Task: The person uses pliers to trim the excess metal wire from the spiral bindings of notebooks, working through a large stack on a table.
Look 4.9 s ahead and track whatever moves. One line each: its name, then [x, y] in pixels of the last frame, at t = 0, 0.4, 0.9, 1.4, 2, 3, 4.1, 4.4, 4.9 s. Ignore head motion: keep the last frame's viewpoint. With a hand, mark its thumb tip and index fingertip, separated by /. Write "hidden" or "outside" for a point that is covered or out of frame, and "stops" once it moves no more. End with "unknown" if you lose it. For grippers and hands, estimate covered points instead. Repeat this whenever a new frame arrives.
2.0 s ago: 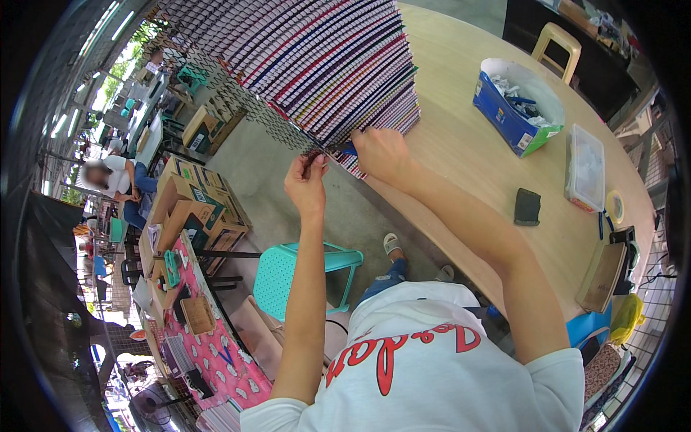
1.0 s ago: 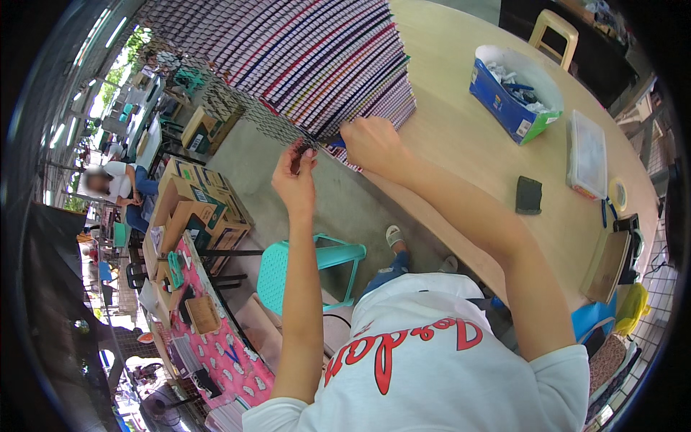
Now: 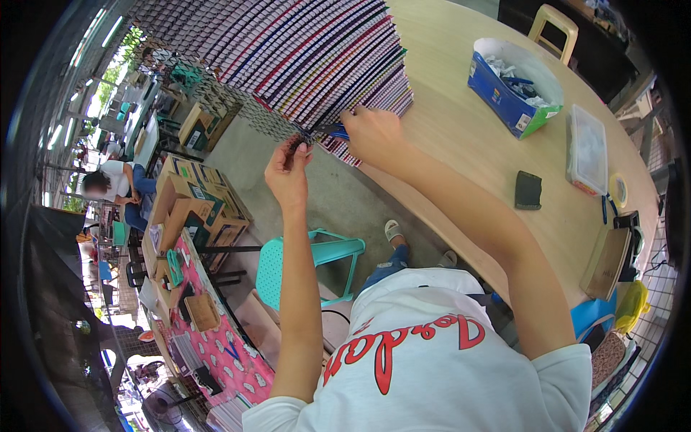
blue-handled cutting pliers: [336, 131] [334, 130] [336, 127] [330, 128] [326, 120] [320, 120] [313, 115] [319, 113] [308, 111]
bunch of black wire offcuts: [293, 149] [293, 146] [292, 144] [293, 142] [283, 140] [275, 135] [274, 130] stops
left hand: [301, 144]/[297, 136] [300, 142]/[296, 134] [300, 141]/[296, 134] [299, 139]/[296, 134] [288, 136]/[287, 131] [282, 130]/[281, 127] [277, 126]/[273, 121] stops
right hand: [351, 135]/[352, 127] [344, 135]/[351, 122] [343, 131]/[352, 115] [352, 131]/[347, 122] [342, 118]/[344, 112] [343, 124]/[340, 116] [332, 116]/[334, 110] [338, 117]/[339, 104] [326, 116]/[328, 100]

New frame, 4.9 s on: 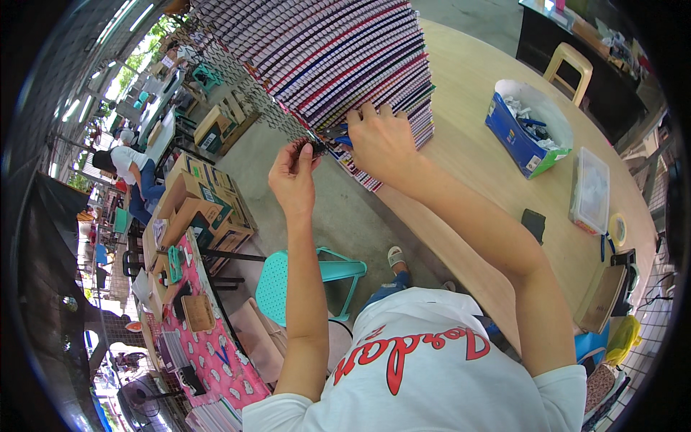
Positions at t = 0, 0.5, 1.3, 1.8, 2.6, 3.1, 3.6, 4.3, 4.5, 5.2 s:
blue-handled cutting pliers: [341, 135] [342, 135] [342, 138] [358, 127] [587, 236] [580, 263] [424, 151] [341, 134] [342, 133] [339, 127]
bunch of black wire offcuts: [304, 148] [304, 149] [302, 153] [315, 143] [506, 166] hidden hidden hidden hidden hidden
left hand: [307, 145]/[307, 140] [305, 144]/[305, 140] [305, 148]/[305, 144] [317, 143]/[313, 139] [506, 156]/[507, 157] [538, 98]/[520, 82] [343, 174]/[324, 166] [301, 136]/[300, 136] stops
right hand: [357, 142]/[362, 127] [363, 137]/[363, 130] [360, 137]/[359, 123] [374, 125]/[371, 117] [598, 217]/[587, 206] [594, 256]/[581, 244] [425, 164]/[432, 139] [360, 135]/[358, 119] [359, 132]/[361, 121] [350, 131]/[359, 111]

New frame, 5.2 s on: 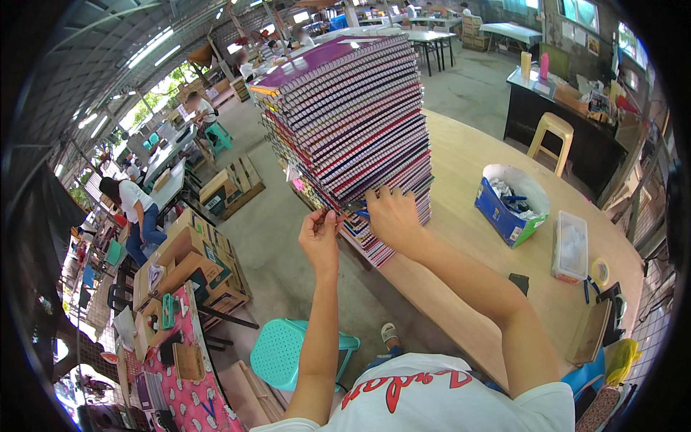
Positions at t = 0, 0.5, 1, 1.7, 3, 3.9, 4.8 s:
blue-handled cutting pliers: [361, 210] [365, 205] [360, 201] [356, 199] [353, 192] [348, 190] [345, 188]
bunch of black wire offcuts: [325, 217] [321, 215] [322, 210] [315, 206] [309, 207] [309, 196] [310, 195]
left hand: [330, 211]/[328, 210] [328, 209]/[325, 209] [329, 207]/[329, 203] [323, 203]/[320, 198] [315, 202]/[314, 198] [315, 194]/[311, 188] [313, 193]/[309, 188]
right hand: [369, 213]/[377, 198] [379, 210]/[381, 205] [376, 202]/[378, 195] [368, 204]/[375, 189] [369, 198]/[370, 188] [368, 197]/[369, 182] [359, 201]/[367, 177]

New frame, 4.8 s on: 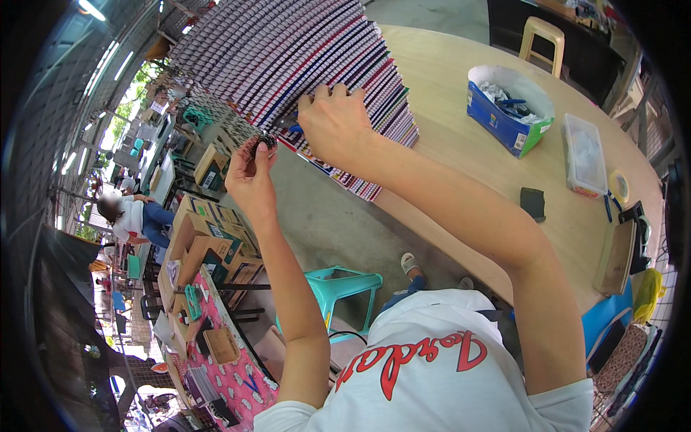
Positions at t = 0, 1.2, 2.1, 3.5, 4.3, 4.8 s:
blue-handled cutting pliers: [295, 126] [286, 128] [550, 192] [285, 122] [289, 116] [291, 107]
bunch of black wire offcuts: [259, 146] [251, 147] [472, 121] hidden hidden hidden
left hand: [260, 144]/[258, 139] [255, 145]/[244, 133] [469, 120]/[468, 115] [245, 138]/[242, 139] [244, 136]/[237, 133] [245, 129]/[239, 123]
right hand: [316, 136]/[317, 106] [306, 132]/[306, 115] [541, 184]/[538, 186] [307, 123]/[303, 102] [308, 116]/[307, 101] [306, 116]/[311, 89]

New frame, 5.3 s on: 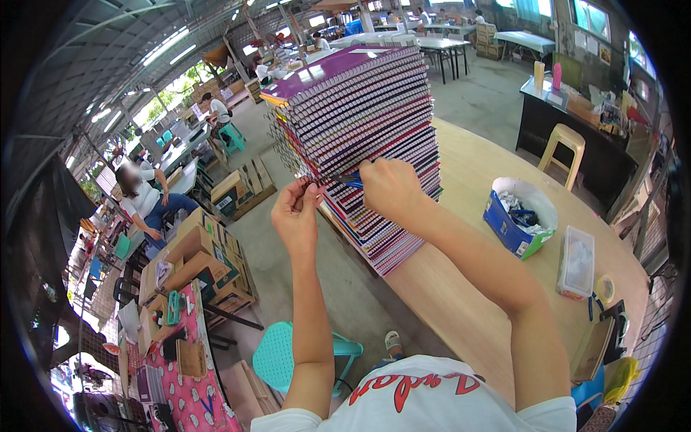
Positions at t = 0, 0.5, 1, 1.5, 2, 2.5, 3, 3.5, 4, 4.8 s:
blue-handled cutting pliers: [352, 180] [347, 179] [346, 175] [343, 176] [354, 172] [347, 171] [349, 166] [344, 164] [343, 160] [333, 161]
bunch of black wire offcuts: [307, 187] [306, 189] [304, 183] [304, 186] [300, 182] [301, 178] [295, 176] [293, 170] stops
left hand: [313, 184]/[308, 181] [313, 186]/[308, 182] [310, 182]/[307, 179] [311, 184]/[307, 179] [308, 183]/[301, 174] [308, 175]/[307, 173] [298, 176]/[295, 170] [298, 171]/[294, 161] stops
right hand: [371, 182]/[372, 180] [357, 188]/[366, 169] [366, 177]/[366, 177] [363, 175]/[365, 166] [367, 180]/[372, 166] [363, 174]/[365, 172] [360, 172]/[368, 156] [356, 175]/[366, 155] [364, 167]/[364, 161] [351, 165]/[356, 158]

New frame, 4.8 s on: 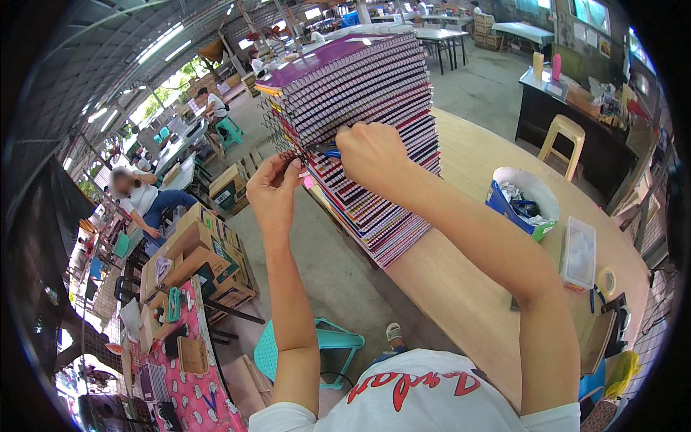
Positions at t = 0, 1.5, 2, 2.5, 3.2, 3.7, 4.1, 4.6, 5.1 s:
blue-handled cutting pliers: [330, 151] [525, 270] [406, 248] [349, 154] [336, 149] [340, 143] [333, 141] [332, 139] [334, 133]
left hand: [296, 161]/[291, 154] [522, 259]/[530, 237] [397, 244]/[375, 195] [298, 144]/[290, 139] [298, 145]/[294, 144] [295, 147]/[290, 140] [295, 146]/[289, 136] [292, 142]/[288, 135] [290, 142]/[286, 131]
right hand: [349, 155]/[353, 147] [510, 282]/[513, 263] [387, 281]/[391, 252] [357, 172]/[366, 143] [347, 157]/[357, 145] [348, 158]/[359, 132] [339, 160]/[355, 132] [351, 145]/[356, 140] [341, 153]/[356, 126]

